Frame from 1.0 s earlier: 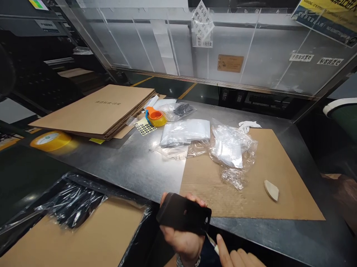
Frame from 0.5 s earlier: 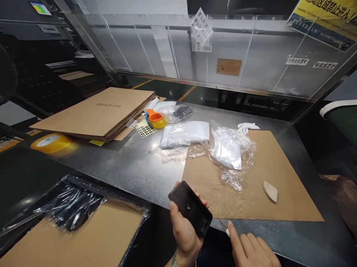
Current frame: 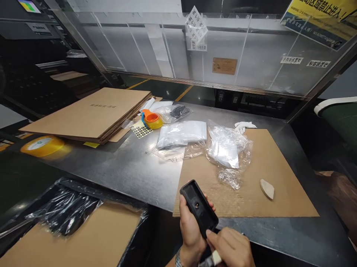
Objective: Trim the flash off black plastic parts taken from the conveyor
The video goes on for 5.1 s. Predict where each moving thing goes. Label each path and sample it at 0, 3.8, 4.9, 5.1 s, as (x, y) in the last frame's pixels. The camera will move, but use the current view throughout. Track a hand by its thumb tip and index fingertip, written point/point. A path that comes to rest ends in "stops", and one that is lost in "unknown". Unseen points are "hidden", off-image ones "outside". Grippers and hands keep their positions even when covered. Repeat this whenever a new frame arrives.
black plastic housing: (199, 208) (202, 208) (222, 231) (225, 238)
white-handled utility knife: (211, 260) (227, 236) (228, 223) (236, 211)
left hand: (184, 194)/(204, 196) (191, 190)/(209, 193) (216, 201)/(231, 217) (217, 209)/(236, 228)
right hand: (211, 241)/(206, 236) (226, 241)/(224, 257) (219, 226)/(229, 236) (226, 214)/(222, 205)

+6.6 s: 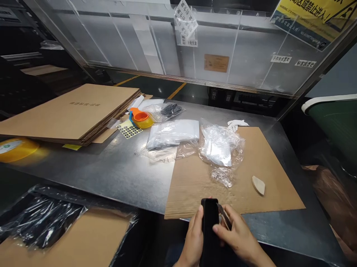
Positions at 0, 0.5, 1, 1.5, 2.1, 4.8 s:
black plastic housing: (210, 230) (205, 224) (207, 202) (214, 193) (216, 194) (214, 218)
white-handled utility knife: (226, 218) (236, 228) (255, 192) stops
small clear plastic bag: hidden hidden hidden hidden (222, 158) (209, 197)
left hand: (203, 205)/(212, 206) (199, 199)/(216, 213) (205, 186)/(213, 189) (209, 182)/(207, 173) (223, 167)/(226, 158) (199, 199)/(202, 199)
right hand: (213, 225)/(215, 220) (227, 228)/(221, 208) (252, 189)/(247, 183) (221, 165)/(222, 164) (223, 157)/(223, 154) (222, 224)/(220, 225)

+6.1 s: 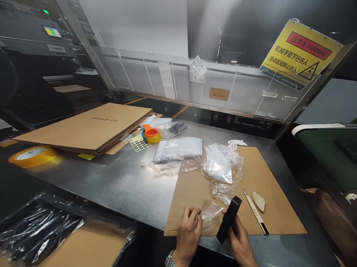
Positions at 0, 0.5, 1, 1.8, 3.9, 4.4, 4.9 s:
black plastic housing: (229, 220) (224, 237) (220, 255) (221, 227) hidden hidden hidden
black plastic housing: (347, 149) (347, 149) (347, 149) (347, 149) (347, 149) (330, 152) (211, 217)
small clear plastic bag: (211, 217) (223, 232) (220, 218) (222, 228) hidden hidden hidden
left hand: (200, 216)/(204, 215) (210, 225)/(213, 225) (209, 228)/(212, 226) (216, 241)/(223, 235) unknown

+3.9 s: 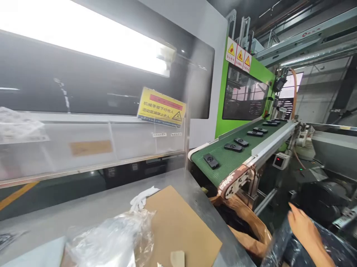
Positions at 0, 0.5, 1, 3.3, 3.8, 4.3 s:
black plastic housing: (211, 161) (203, 166) outside hidden outside outside
right hand: (288, 208)/(284, 205) (196, 168)/(198, 162) outside unknown

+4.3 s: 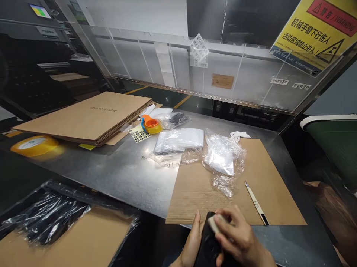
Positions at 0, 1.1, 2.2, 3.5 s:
black plastic housing: (209, 240) (201, 225) hidden (213, 241)
white-handled utility knife: (257, 203) (257, 203) (248, 211) (234, 243)
beige wedge-shaped block: (216, 224) (214, 247) (262, 196) (262, 196)
left hand: (202, 208)/(224, 211) (197, 204)/(203, 211) unknown
right hand: (220, 235)/(211, 222) (219, 255)/(215, 244) (246, 211)/(242, 206) (221, 243)/(219, 246)

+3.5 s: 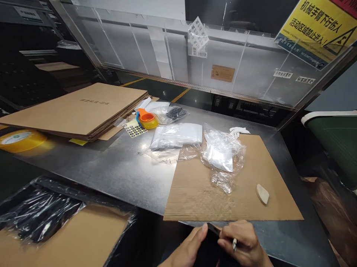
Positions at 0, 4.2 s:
black plastic housing: (212, 241) (176, 212)
white-handled utility knife: (234, 243) (207, 235)
left hand: (207, 222)/(219, 235) (153, 209)/(162, 190)
right hand: (221, 244)/(219, 245) (219, 239)/(213, 227)

